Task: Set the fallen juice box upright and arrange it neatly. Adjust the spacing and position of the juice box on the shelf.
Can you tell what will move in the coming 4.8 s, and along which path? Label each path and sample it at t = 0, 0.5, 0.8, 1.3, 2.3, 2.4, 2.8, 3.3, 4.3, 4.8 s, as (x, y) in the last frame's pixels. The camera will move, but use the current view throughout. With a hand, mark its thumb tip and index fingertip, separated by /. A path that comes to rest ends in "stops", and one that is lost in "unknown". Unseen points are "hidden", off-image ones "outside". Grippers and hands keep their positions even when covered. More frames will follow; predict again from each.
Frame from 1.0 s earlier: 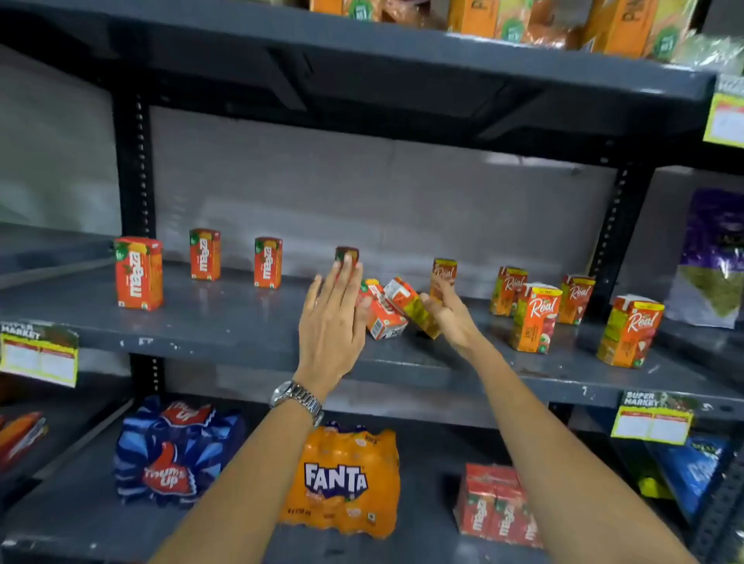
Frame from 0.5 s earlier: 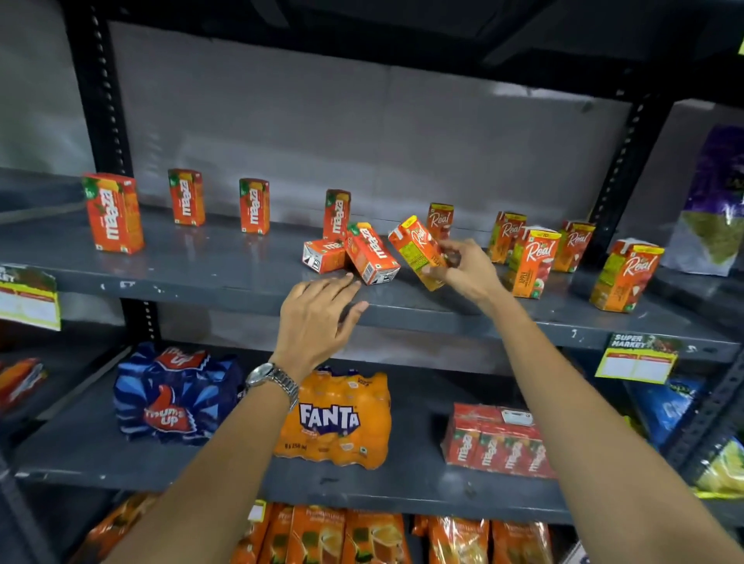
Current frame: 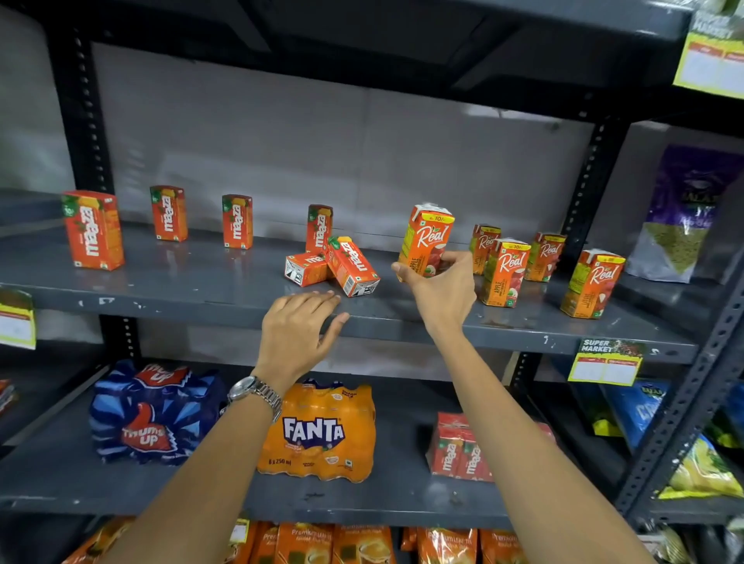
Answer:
orange Real juice box: (425, 241) (446, 259) (448, 261) stops
red-orange Maaza juice box: (351, 266) (351, 266) (351, 266) (351, 267) (365, 240) (357, 234) (250, 209) (218, 237) stops
red-orange Maaza juice box: (306, 269) (306, 269) (306, 269) (306, 269) (306, 269) (306, 269) (306, 269) (306, 269) (358, 246) (384, 243)
left hand: (341, 312)/(332, 300) (345, 311)/(332, 301) (345, 309)/(334, 297) (313, 301)/(303, 294) (313, 301)/(304, 294) (311, 300)/(303, 285) (189, 278)/(190, 270) (188, 281)/(190, 284) (322, 303)/(310, 294) (322, 300)/(311, 296)
right hand: (398, 259)/(442, 256) (421, 277)/(470, 265) (429, 272)/(477, 272) (365, 266)/(364, 268) (363, 262)/(377, 245) (356, 256)/(370, 240) (254, 237)/(272, 222) (221, 260)/(244, 241) (375, 230)/(380, 216) (405, 216)/(404, 205)

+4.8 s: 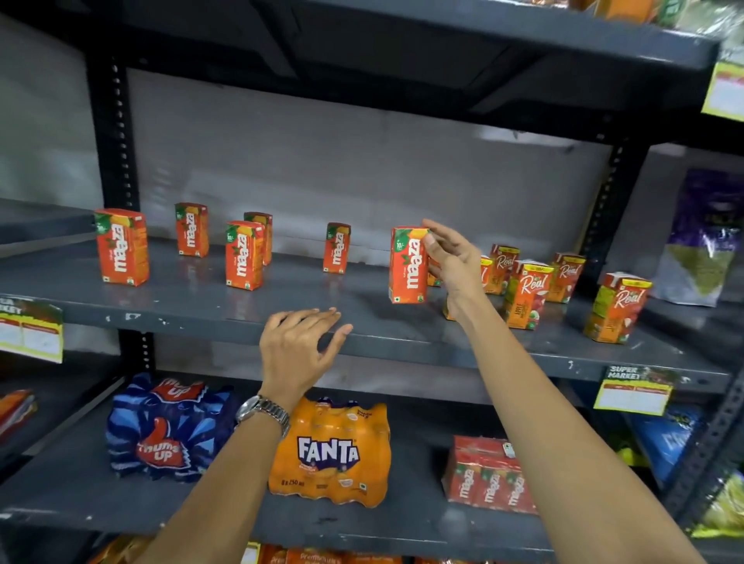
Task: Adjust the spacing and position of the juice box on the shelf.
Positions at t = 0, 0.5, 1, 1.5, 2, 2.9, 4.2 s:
orange Real juice box: (482, 277) (482, 277) (482, 277) (482, 277) (482, 277) (482, 277) (467, 288)
red-orange Maaza juice box: (408, 265) (375, 265) (322, 261) (324, 260) (325, 265) stops
left hand: (344, 320)/(332, 315) (318, 314)/(315, 304) (279, 311)/(279, 310) (267, 283)/(216, 256) (265, 283)/(224, 260) (262, 283)/(221, 257) (453, 307)/(444, 275)
right hand: (428, 237)/(426, 227) (390, 240)/(390, 231) (342, 247)/(339, 236) (317, 288)/(339, 265) (329, 291)/(339, 275) (324, 290)/(338, 273) (475, 310)/(487, 298)

